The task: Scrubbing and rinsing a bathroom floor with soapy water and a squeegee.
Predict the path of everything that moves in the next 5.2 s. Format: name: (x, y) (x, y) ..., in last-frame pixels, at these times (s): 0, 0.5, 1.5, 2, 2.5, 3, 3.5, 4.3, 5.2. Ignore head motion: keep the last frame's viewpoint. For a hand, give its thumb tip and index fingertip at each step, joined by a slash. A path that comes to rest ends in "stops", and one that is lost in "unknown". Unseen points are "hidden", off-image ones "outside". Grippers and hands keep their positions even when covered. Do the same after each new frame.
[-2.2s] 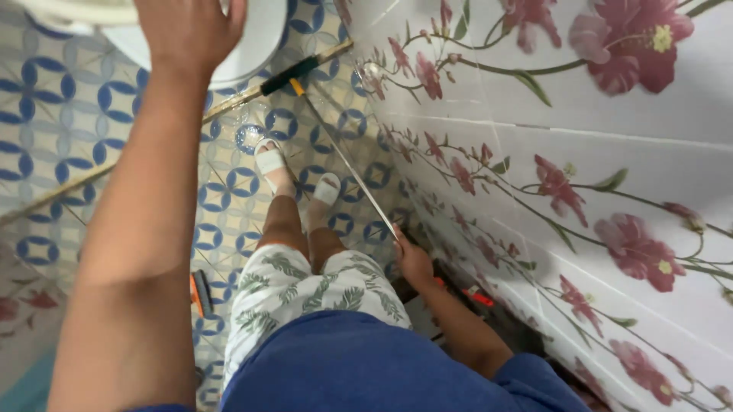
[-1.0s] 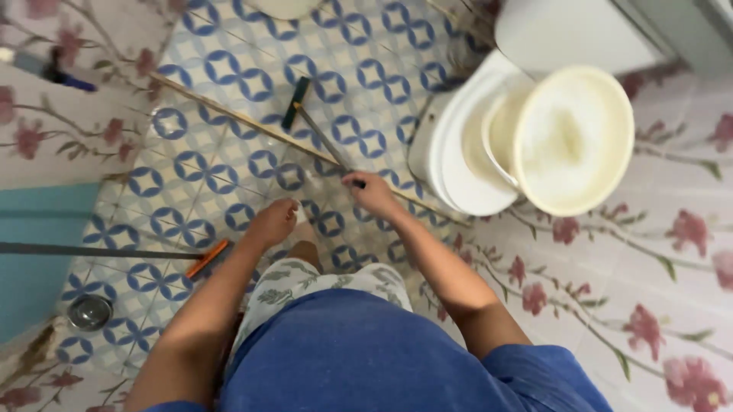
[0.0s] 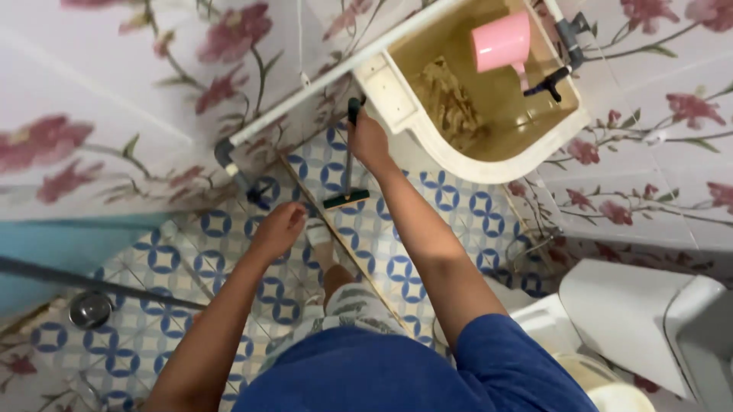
green and yellow floor brush with metal handle: (348, 166) (275, 8) stops
pink plastic water dipper: (500, 44) (500, 44) outside outside outside (478, 33) (562, 269) hidden (566, 317)
left hand: (303, 216)/(302, 208) (306, 57)/(303, 49) (320, 27)/(321, 23) (299, 59)/(300, 58) (303, 69)/(305, 66) (331, 102)/(333, 99) (421, 189)/(422, 187) (496, 265)/(495, 262) (465, 284)/(461, 282)
right hand: (347, 120)/(358, 108) outside outside outside unknown

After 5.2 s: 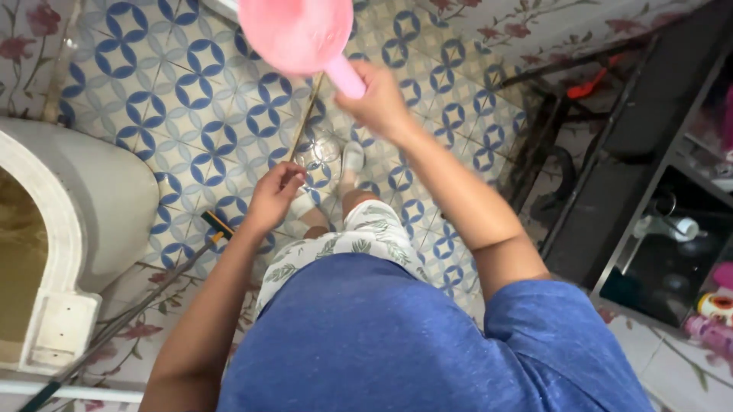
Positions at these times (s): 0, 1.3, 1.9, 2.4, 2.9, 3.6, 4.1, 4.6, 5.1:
pink plastic water dipper: (295, 29) (309, 50) (318, 40) (334, 9) outside outside outside outside (212, 203)
left hand: (299, 175)/(302, 173) (343, 93)/(345, 91) (335, 96)/(339, 93) (334, 93)/(338, 87) outside outside outside (302, 98)/(305, 98) (303, 204)/(304, 200)
right hand: (334, 96)/(332, 72) (345, 76)/(327, 82) (340, 88)/(333, 84) (348, 72)/(354, 51) outside outside outside (268, 7)/(272, 12) (255, 186)/(265, 185)

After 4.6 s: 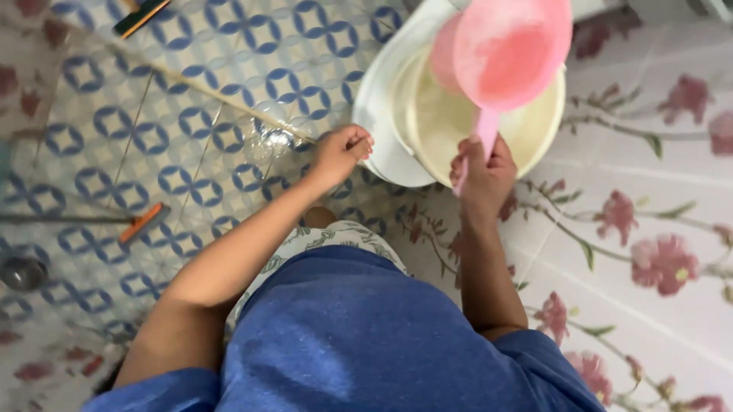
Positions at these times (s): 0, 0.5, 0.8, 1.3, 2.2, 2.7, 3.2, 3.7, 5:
pink plastic water dipper: (504, 51) (270, 21) (198, 25) (172, 90) (117, 31) (166, 73) (117, 19) (62, 14) outside
left hand: (371, 141)/(370, 143) (238, 132)/(244, 133) (200, 124)/(212, 123) (169, 96)/(189, 105) (85, 58)/(101, 63) (125, 79)/(144, 85) (48, 56)/(77, 57) (38, 60)/(73, 61) (271, 22)/outside
right hand: (474, 137)/(468, 139) (273, 88)/(273, 101) (209, 80)/(209, 92) (171, 81)/(172, 94) (108, 32)/(112, 41) (148, 75)/(154, 83) (91, 56)/(105, 43) (65, 49)/(68, 25) outside

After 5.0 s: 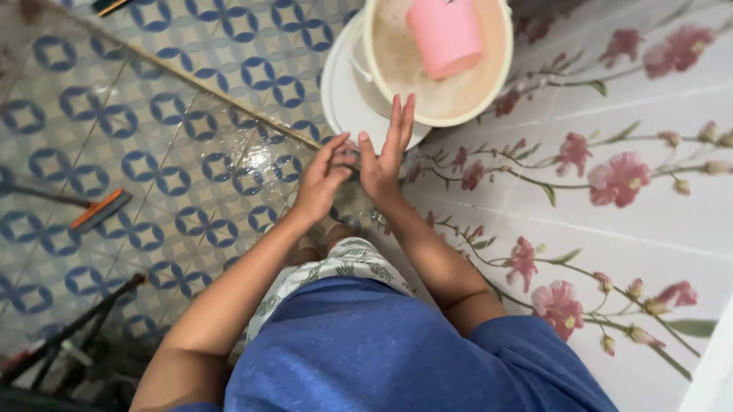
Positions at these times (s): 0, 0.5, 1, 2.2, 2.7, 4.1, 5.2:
orange scrub brush with long grey handle: (40, 195) (40, 195) (40, 195) outside outside outside (145, 149)
left hand: (344, 169)/(345, 141) (164, 213)/(169, 220) outside outside outside outside outside
right hand: (363, 133)/(397, 98) (226, 172)/(217, 182) outside outside outside outside (98, 133)/(102, 130)

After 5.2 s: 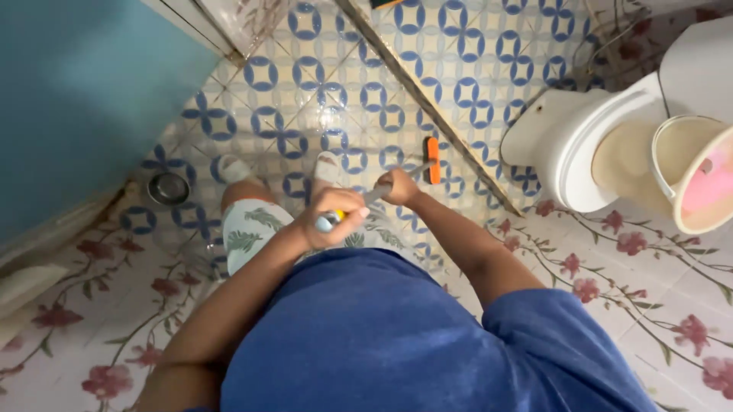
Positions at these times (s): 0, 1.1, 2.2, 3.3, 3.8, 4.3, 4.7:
orange scrub brush with long grey handle: (376, 193) (381, 93) (374, 110) (349, 140) (369, 123) (382, 108) (386, 113)
left hand: (358, 204)/(350, 209) (383, 173)/(369, 164) (399, 214)/(386, 208) (410, 254)/(383, 239) (398, 241)/(392, 231) (403, 199)/(386, 190) (396, 178)/(386, 169)
right hand: (374, 186)/(373, 181) (367, 61)/(376, 83) (349, 69)/(358, 94) (323, 114)/(334, 138) (341, 89)/(348, 113) (357, 75)/(359, 99) (373, 84)/(374, 107)

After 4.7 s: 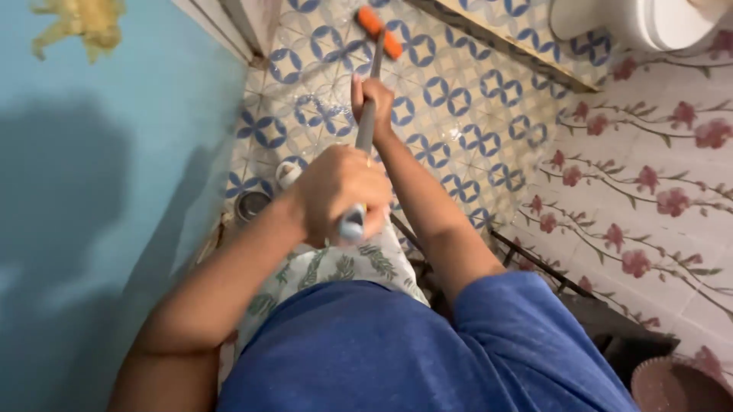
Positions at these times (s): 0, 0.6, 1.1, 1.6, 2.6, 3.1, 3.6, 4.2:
orange scrub brush with long grey handle: (366, 124) (354, 136) (350, 151) (380, 179) (361, 220) (368, 220) (301, 166) (420, 167)
left hand: (377, 220)/(362, 217) (372, 241)/(363, 238) (366, 242)/(353, 237) (391, 253)/(381, 248) (405, 318)/(369, 310) (405, 333)/(378, 324) (345, 287)/(328, 288) (417, 267)/(391, 269)
right hand: (355, 82)/(364, 104) (334, 99)/(348, 120) (338, 113)/(346, 133) (360, 162)/(373, 168) (342, 191)/(351, 196) (348, 188)/(359, 193) (286, 134)/(298, 134) (403, 144)/(409, 147)

